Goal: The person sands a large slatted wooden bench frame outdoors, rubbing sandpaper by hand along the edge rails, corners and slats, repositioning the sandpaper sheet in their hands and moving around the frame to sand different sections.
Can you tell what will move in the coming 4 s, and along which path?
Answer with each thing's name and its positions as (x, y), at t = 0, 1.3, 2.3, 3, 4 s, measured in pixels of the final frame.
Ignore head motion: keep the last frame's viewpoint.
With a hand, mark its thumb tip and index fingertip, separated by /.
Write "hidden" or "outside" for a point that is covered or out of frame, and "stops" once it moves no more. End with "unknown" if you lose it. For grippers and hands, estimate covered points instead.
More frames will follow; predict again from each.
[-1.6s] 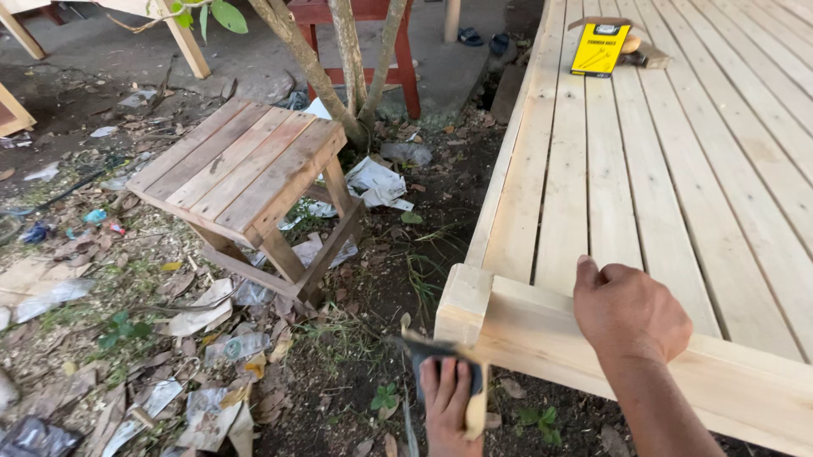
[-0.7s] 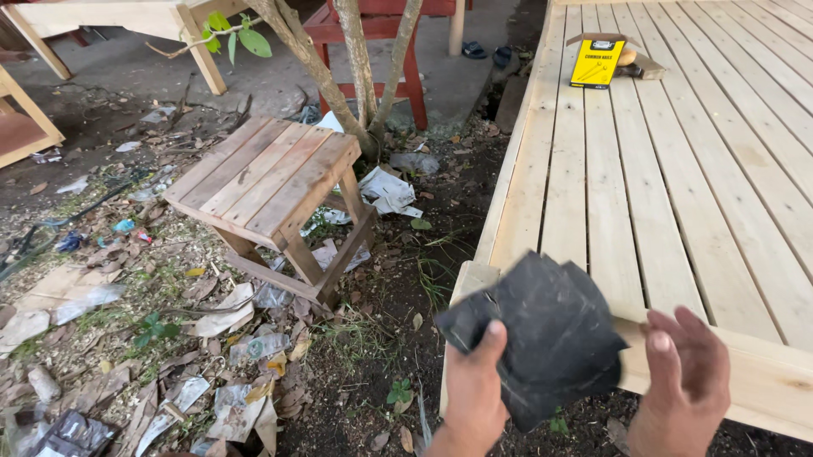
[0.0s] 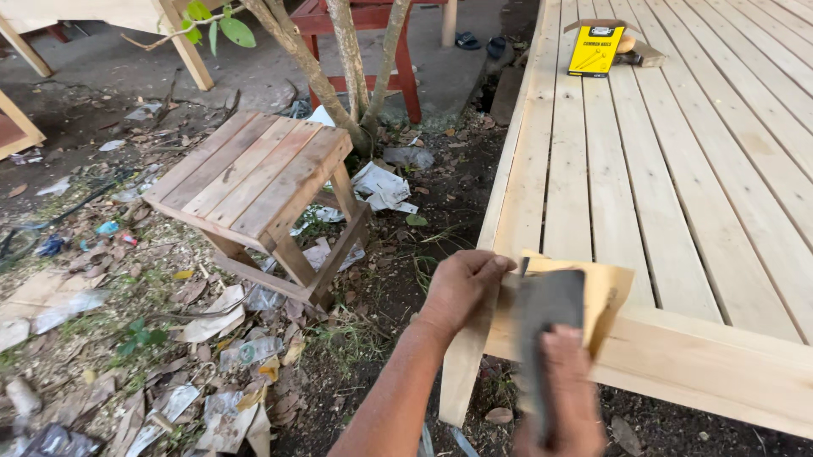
black sandpaper sheets: (565, 317) (499, 402) (603, 405) (507, 416) (504, 379)
left hand: (498, 262)/(502, 266) (508, 265)/(507, 268) (514, 262)/(499, 279) stops
right hand: (560, 389)/(565, 326) (494, 384)/(497, 378) (623, 404)/(601, 387) (522, 400)/(517, 394) (549, 364)/(537, 345)

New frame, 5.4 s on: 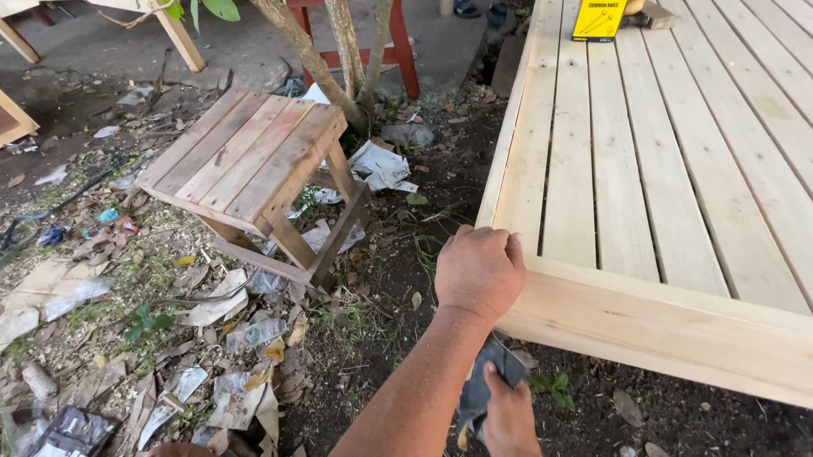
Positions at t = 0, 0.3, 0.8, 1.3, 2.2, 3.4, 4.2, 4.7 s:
black sandpaper sheets: (490, 378) (479, 368) (497, 378) (501, 386) (491, 405) (487, 398) (484, 398) (462, 370)
left hand: (514, 238)/(503, 257) (514, 237)/(503, 254) (521, 258)/(507, 262) (486, 256)/(500, 248) (482, 260)/(498, 241) stops
right hand: (490, 367)/(487, 360) (485, 338)/(480, 337) (496, 379)/(494, 377) (492, 366)/(492, 362) (492, 384)/(479, 383) (485, 380)/(482, 372) (493, 392)/(482, 382) (501, 364)/(492, 349)

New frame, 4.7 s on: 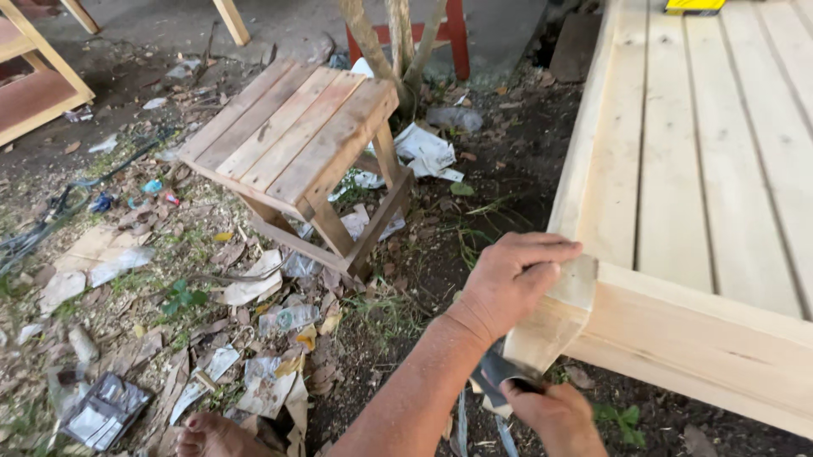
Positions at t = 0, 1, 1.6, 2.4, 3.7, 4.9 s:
black sandpaper sheets: (499, 377) (708, 358) (625, 335) (596, 363) (600, 367) (609, 353)
left hand: (550, 268)/(574, 245) (539, 262)/(555, 246) (543, 257)/(561, 242) (565, 239)/(559, 240) stops
right hand: (544, 375)/(534, 357) (657, 398)/(691, 388) (560, 359)/(558, 334) (548, 376)/(538, 347) (555, 381)/(547, 349) (561, 381)/(545, 346)

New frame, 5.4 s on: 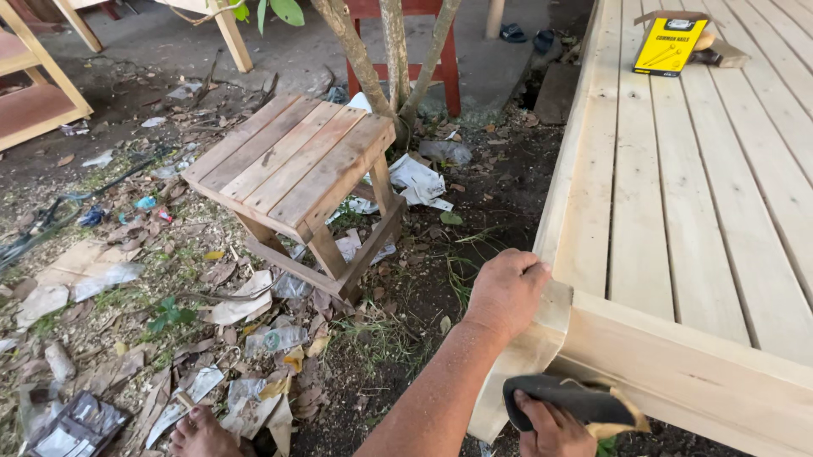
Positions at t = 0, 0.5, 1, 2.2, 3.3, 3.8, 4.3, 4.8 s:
black sandpaper sheets: (574, 401) (572, 401) (575, 393) (571, 393) (615, 354) (609, 354) (594, 365) (594, 375)
right hand: (530, 416)/(518, 382) (534, 416)/(519, 384) (533, 410)/(525, 374) (532, 419)/(524, 390) (575, 344)/(578, 338) (563, 345)/(566, 342) (558, 356)/(562, 343) (556, 357)/(554, 345)

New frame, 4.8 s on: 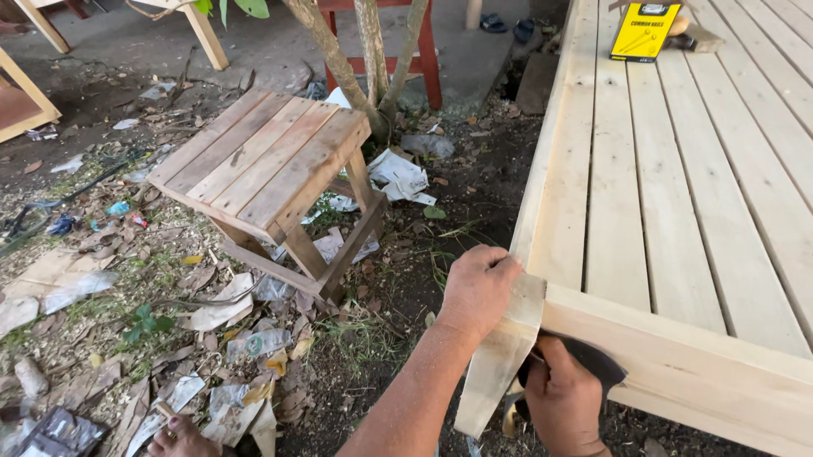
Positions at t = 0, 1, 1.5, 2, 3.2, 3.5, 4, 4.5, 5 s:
black sandpaper sheets: (578, 366) (568, 377) (548, 385) (524, 388) (523, 377) (588, 343) (627, 328) (511, 268) (483, 254)
left hand: (516, 262)/(512, 265) (515, 260)/(509, 268) (513, 261)/(510, 268) (513, 259)/(508, 263) (508, 263)/(505, 267) (508, 259)/(512, 261) (598, 319)/(607, 277) (514, 312)/(516, 299) (505, 279)/(501, 262)
right hand: (540, 349)/(537, 337) (538, 358)/(533, 341) (531, 374)/(528, 362) (532, 357)/(532, 350) (516, 367)/(526, 363) (613, 329)/(604, 314) (716, 292)/(693, 273) (636, 287)/(636, 313) (639, 287)/(643, 307)

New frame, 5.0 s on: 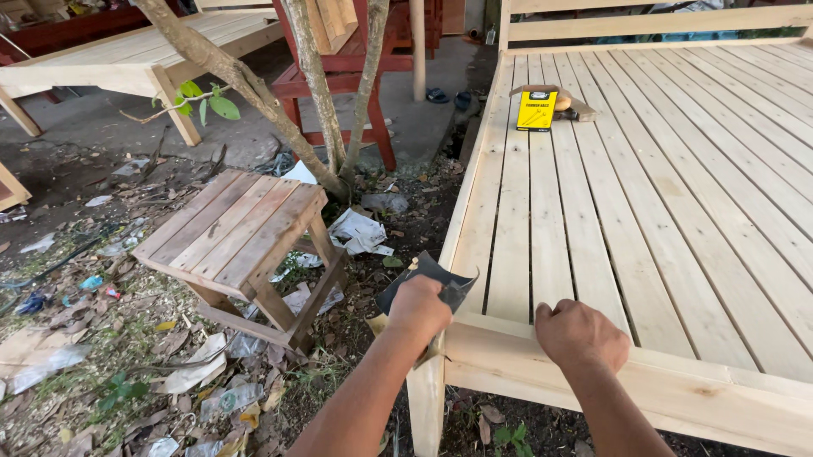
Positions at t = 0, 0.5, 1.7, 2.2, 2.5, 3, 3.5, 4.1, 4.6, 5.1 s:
black sandpaper sheets: (426, 292) (412, 295) (416, 297) (427, 309) (421, 301) (418, 314) (419, 306) (476, 294) (486, 288) (487, 306)
left hand: (444, 311)/(441, 298) (440, 302)/(436, 295) (443, 304)/(442, 298) (439, 332)/(447, 323) (447, 338)/(442, 317) (435, 353)/(435, 317) (425, 334)/(425, 327) (442, 285)/(435, 281) (440, 282)/(432, 269) (338, 243)/(330, 243)
right hand: (545, 307)/(554, 323) (545, 313)/(553, 331) (550, 313)/(559, 329) (553, 315)/(557, 339) (550, 315)/(556, 333) (547, 314)/(556, 332) (551, 315)/(555, 330) (524, 261)/(514, 263) (525, 265)/(510, 263) (528, 286)/(521, 280)

